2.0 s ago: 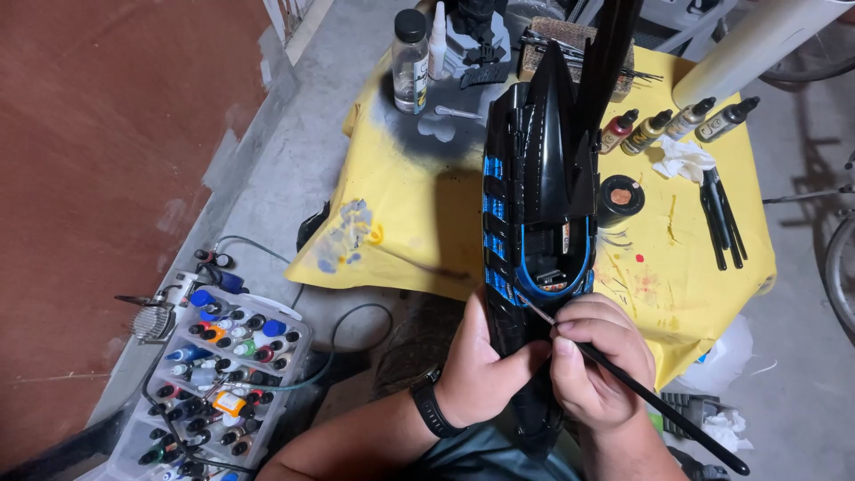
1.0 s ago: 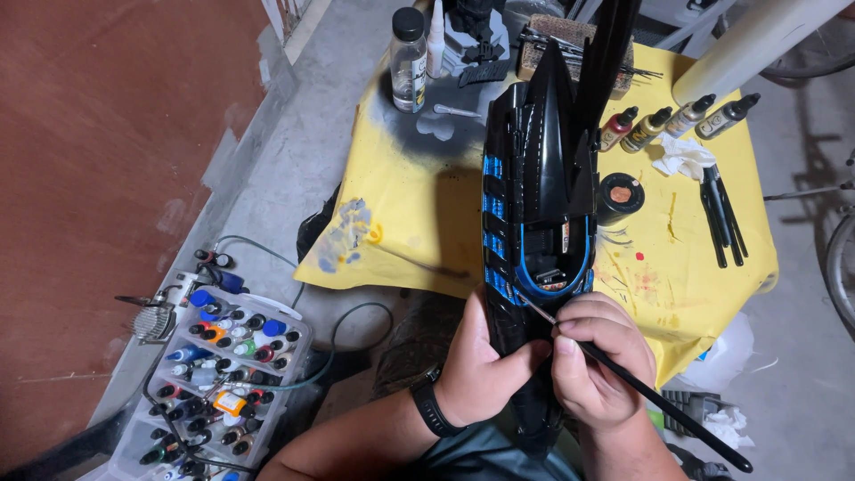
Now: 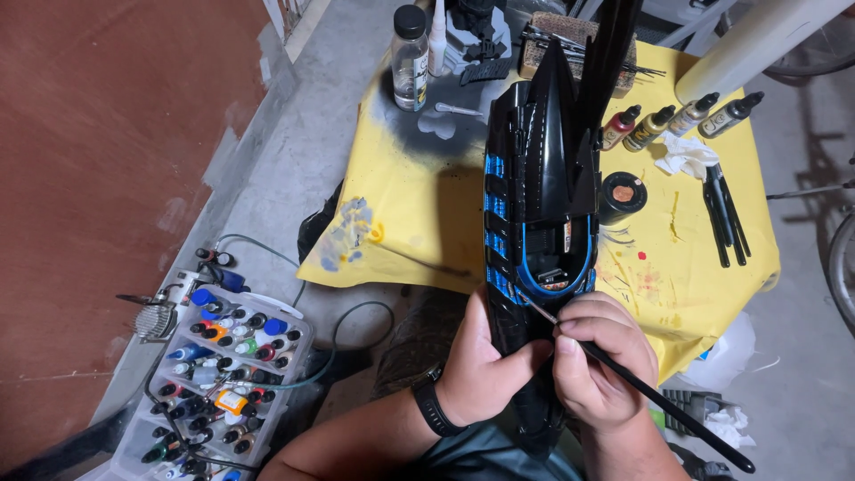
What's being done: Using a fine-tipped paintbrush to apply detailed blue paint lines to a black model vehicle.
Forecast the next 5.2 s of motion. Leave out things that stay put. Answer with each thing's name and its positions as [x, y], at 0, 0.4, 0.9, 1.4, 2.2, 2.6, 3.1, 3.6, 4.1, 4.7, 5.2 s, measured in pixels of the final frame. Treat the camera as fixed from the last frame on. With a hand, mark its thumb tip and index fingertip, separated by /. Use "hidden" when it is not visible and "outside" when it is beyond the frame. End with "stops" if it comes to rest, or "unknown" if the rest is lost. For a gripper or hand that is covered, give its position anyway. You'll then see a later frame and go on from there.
black model vehicle with blue details: [542, 224] [543, 225] [543, 225] [542, 224] [507, 198] [491, 179] [481, 145] [485, 145] [497, 168] [514, 238] [504, 236]
fine-tipped black paintbrush: [633, 379] [634, 380] [635, 380] [634, 380] [754, 357] [754, 333] [750, 232] [717, 212] [773, 264] [709, 377] [700, 402]
left hand: [548, 344]/[517, 285] [548, 343]/[517, 287] [548, 344]/[517, 288] [548, 343]/[518, 287] [497, 302]/[482, 241] [476, 277]/[463, 217] [459, 239]/[448, 182] [457, 227]/[454, 171] [454, 247]/[469, 194] [472, 331]/[487, 274] [512, 366]/[512, 307]
right hand: [564, 334]/[569, 328] [564, 334]/[570, 329] [566, 335]/[569, 326] [564, 333]/[570, 327] [705, 341]/[693, 326] [700, 302]/[701, 293] [710, 214]/[698, 210] [676, 203]/[664, 205] [700, 234]/[711, 229] [647, 342]/[662, 337] [646, 352]/[663, 346]

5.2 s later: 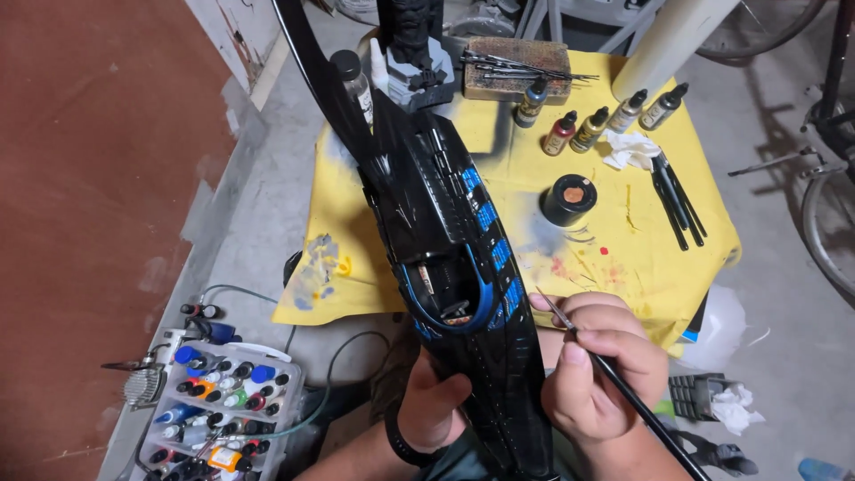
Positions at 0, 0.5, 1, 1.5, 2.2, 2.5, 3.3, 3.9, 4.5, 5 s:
black model vehicle with blue details: [448, 254] [452, 249] [445, 258] [435, 267] stops
fine-tipped black paintbrush: [625, 389] [617, 383] [596, 393] [577, 396] [579, 397] [576, 396] stops
left hand: [469, 380]/[466, 321] [472, 368]/[476, 313] [465, 375]/[490, 327] [462, 379]/[477, 324] [467, 382]/[486, 324] stops
right hand: [573, 347]/[588, 340] [557, 331]/[568, 323] [557, 368]/[571, 357] [549, 380]/[563, 368] [545, 361]/[556, 359] stops

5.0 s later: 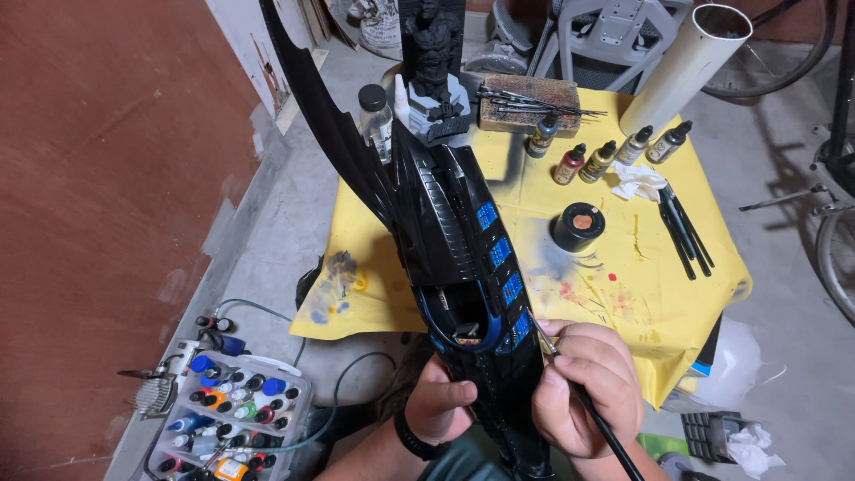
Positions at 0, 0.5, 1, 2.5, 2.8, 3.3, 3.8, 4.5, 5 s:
black model vehicle with blue details: [458, 281] [458, 280] [459, 281] [460, 279] [460, 278] [460, 278] [460, 278] [435, 280] [436, 268]
fine-tipped black paintbrush: [585, 397] [586, 397] [586, 398] [585, 396] [587, 395] [586, 395] [587, 396] [678, 285] [656, 243]
left hand: [479, 386]/[498, 333] [478, 386]/[498, 333] [477, 387]/[495, 333] [477, 384]/[495, 332] [476, 384]/[494, 334] [477, 384]/[493, 331] [476, 385]/[494, 336] [433, 378]/[450, 333] [425, 363]/[439, 314]
right hand: [552, 369]/[562, 362] [552, 367]/[562, 361] [553, 367]/[563, 363] [550, 362]/[557, 356] [552, 365]/[560, 358] [552, 365]/[559, 361] [555, 368]/[563, 365] [642, 259]/[636, 256] [620, 235]/[617, 229]

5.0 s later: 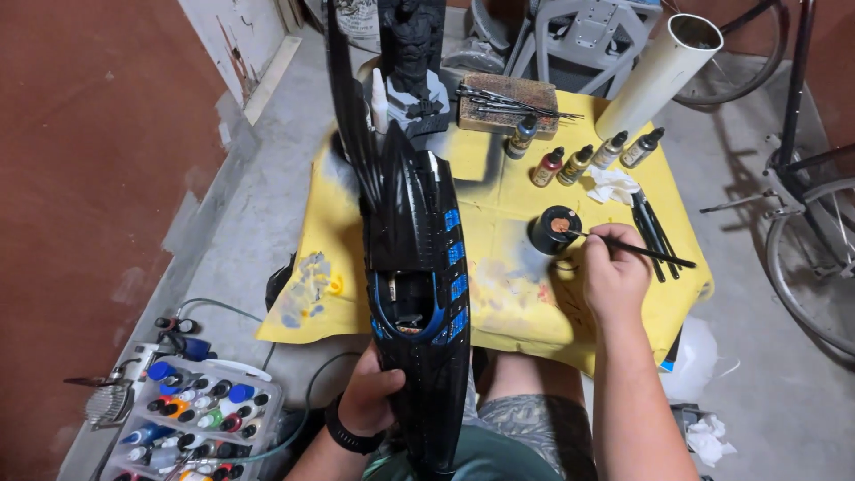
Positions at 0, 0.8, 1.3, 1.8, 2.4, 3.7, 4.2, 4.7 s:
black model vehicle with blue details: [414, 274] [422, 288] [426, 296] [428, 294] stops
fine-tipped black paintbrush: [631, 249] [586, 391] [574, 386] [569, 395] stops
left hand: [402, 374]/[417, 320] [425, 395]/[434, 338] [444, 400]/[452, 343] stops
right hand: [596, 240]/[593, 234] [551, 366]/[568, 357] [527, 342]/[536, 335] [516, 344]/[525, 334] stops

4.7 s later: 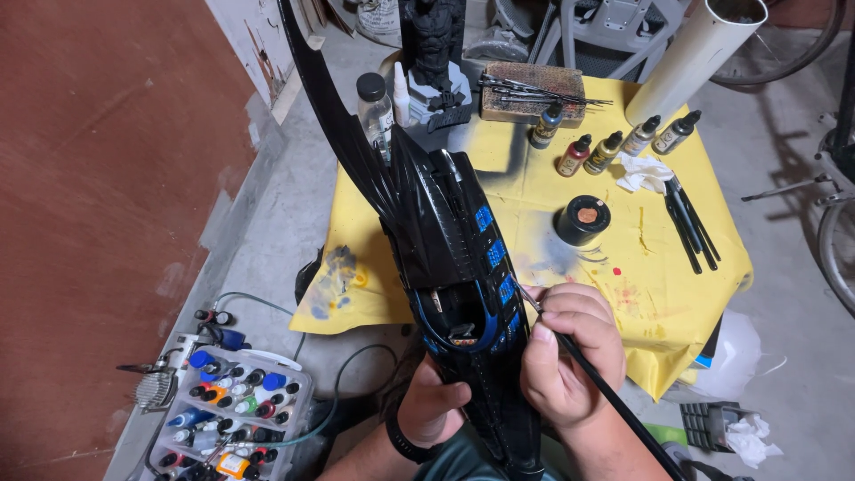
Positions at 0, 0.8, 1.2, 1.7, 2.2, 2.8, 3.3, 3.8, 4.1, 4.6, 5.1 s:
fine-tipped black paintbrush: [598, 381] [604, 383] [601, 381] [604, 383] [604, 383] [604, 382] [707, 355] [661, 239] [656, 235] [652, 352] [629, 349]
right hand: [542, 328]/[550, 321] [550, 334]/[562, 330] [546, 328]/[556, 321] [549, 331]/[557, 327] [551, 330]/[559, 324] [549, 328]/[557, 324] [649, 301]/[659, 302] [625, 229]/[623, 223] [623, 229]/[617, 225] [589, 305]/[600, 302] [568, 301]/[576, 297]

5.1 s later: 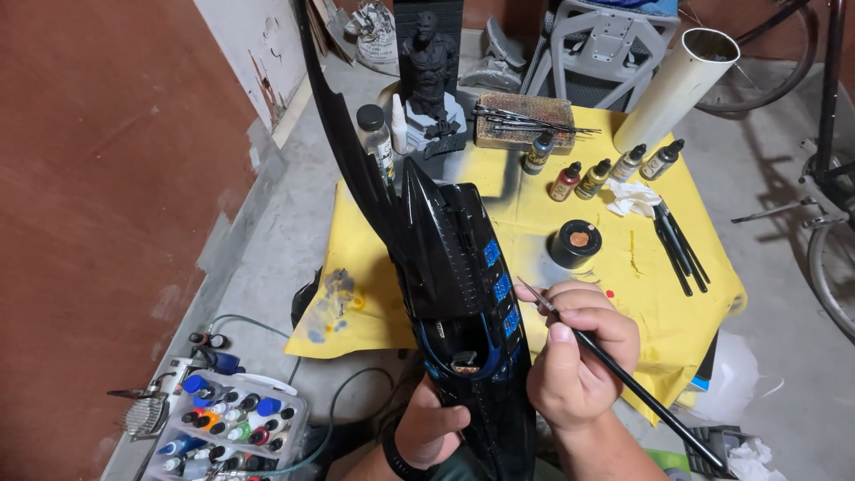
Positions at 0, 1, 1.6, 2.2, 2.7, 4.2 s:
fine-tipped black paintbrush: [620, 371] [601, 370] stops
right hand: [560, 324]/[568, 320] [542, 320]/[550, 313] stops

